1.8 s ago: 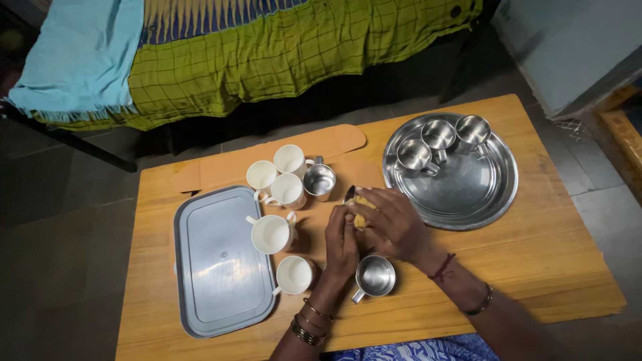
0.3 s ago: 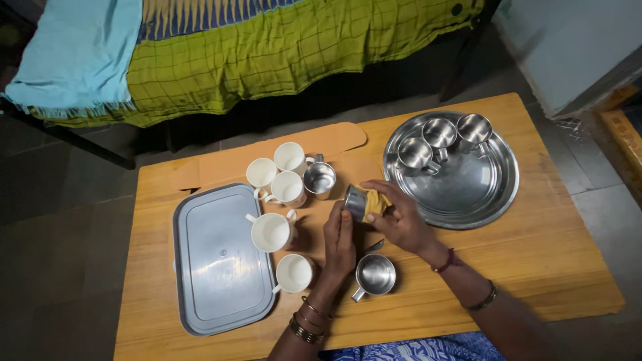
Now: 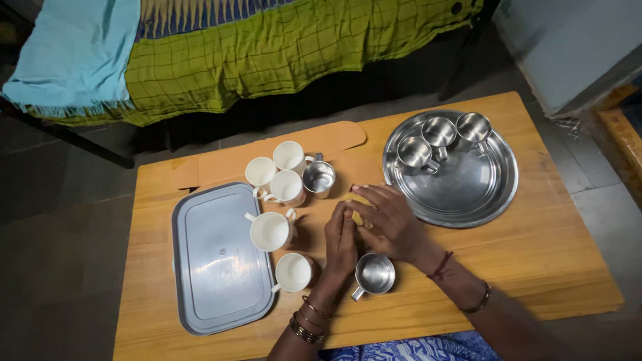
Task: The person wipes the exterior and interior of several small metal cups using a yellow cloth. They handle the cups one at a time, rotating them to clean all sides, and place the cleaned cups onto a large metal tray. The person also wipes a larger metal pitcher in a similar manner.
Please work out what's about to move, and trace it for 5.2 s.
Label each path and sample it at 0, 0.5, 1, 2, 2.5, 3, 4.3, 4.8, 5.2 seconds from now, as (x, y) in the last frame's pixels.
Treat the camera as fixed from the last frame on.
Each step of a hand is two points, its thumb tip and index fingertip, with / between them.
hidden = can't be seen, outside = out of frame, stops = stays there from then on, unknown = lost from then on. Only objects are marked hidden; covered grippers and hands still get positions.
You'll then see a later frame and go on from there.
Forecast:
yellow cloth: (359, 212) (376, 203) (364, 210) (376, 204) (367, 209) (376, 205) (363, 208) (378, 197) (387, 196)
right hand: (360, 226)/(350, 201) (367, 219)/(360, 184) (356, 227)/(353, 194) (375, 208)/(367, 185) (373, 225)/(358, 198) (378, 203)/(367, 179) (368, 218)/(355, 195) (384, 200)/(377, 174) (382, 197)/(376, 195)

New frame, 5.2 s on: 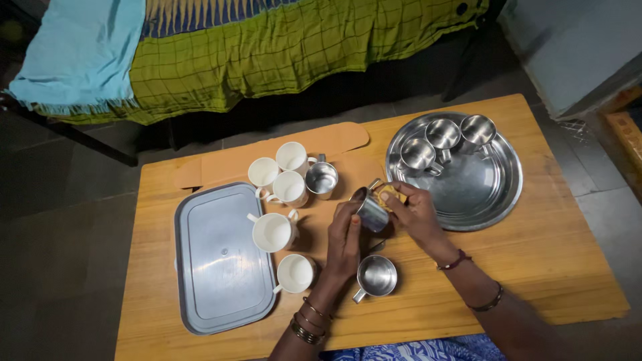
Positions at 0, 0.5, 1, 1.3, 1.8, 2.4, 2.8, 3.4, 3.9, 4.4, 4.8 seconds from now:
small steel cup with handle: (370, 211) (367, 210) (354, 200) (358, 201) (359, 202) (356, 199) (349, 198) (351, 197) (352, 195) (373, 203) (364, 196)
yellow cloth: (389, 196) (388, 199) (369, 212) (371, 211) (391, 209) (391, 199) (373, 205) (378, 211) (380, 208) (394, 202) (365, 210)
left hand: (358, 215)/(365, 206) (355, 212)/(363, 209) (350, 212)/(352, 205) (364, 221)/(365, 214) (363, 231)/(373, 207) (364, 219)/(367, 207) (360, 215)/(358, 204) (360, 217)/(363, 202) (351, 210)/(352, 204) (362, 216)/(367, 203) (373, 219)/(362, 197)
right hand: (384, 197)/(378, 194) (385, 195)/(377, 189) (369, 221)/(364, 208) (372, 218)/(370, 206) (391, 191)/(391, 184) (395, 186)/(393, 178) (379, 211)/(370, 191) (387, 214)/(372, 187) (380, 204)/(370, 193) (391, 194)/(383, 187) (382, 219)/(363, 207)

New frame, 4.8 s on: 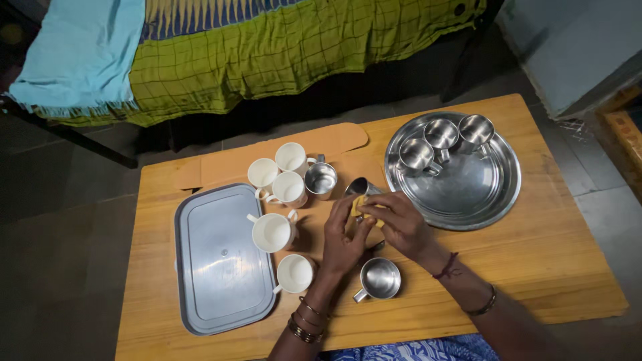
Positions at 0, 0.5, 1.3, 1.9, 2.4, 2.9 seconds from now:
yellow cloth: (365, 210) (384, 190) (376, 192) (388, 200) (367, 204) (382, 208)
left hand: (373, 219)/(362, 197) (375, 223)/(367, 201) (370, 219)/(362, 196) (370, 220)/(367, 199) (356, 216)/(362, 206) (360, 218)/(365, 209)
right hand: (382, 218)/(363, 207) (390, 189)/(383, 176) (390, 198)/(379, 184) (392, 188)/(378, 174) (361, 224)/(357, 194) (396, 187)/(379, 175)

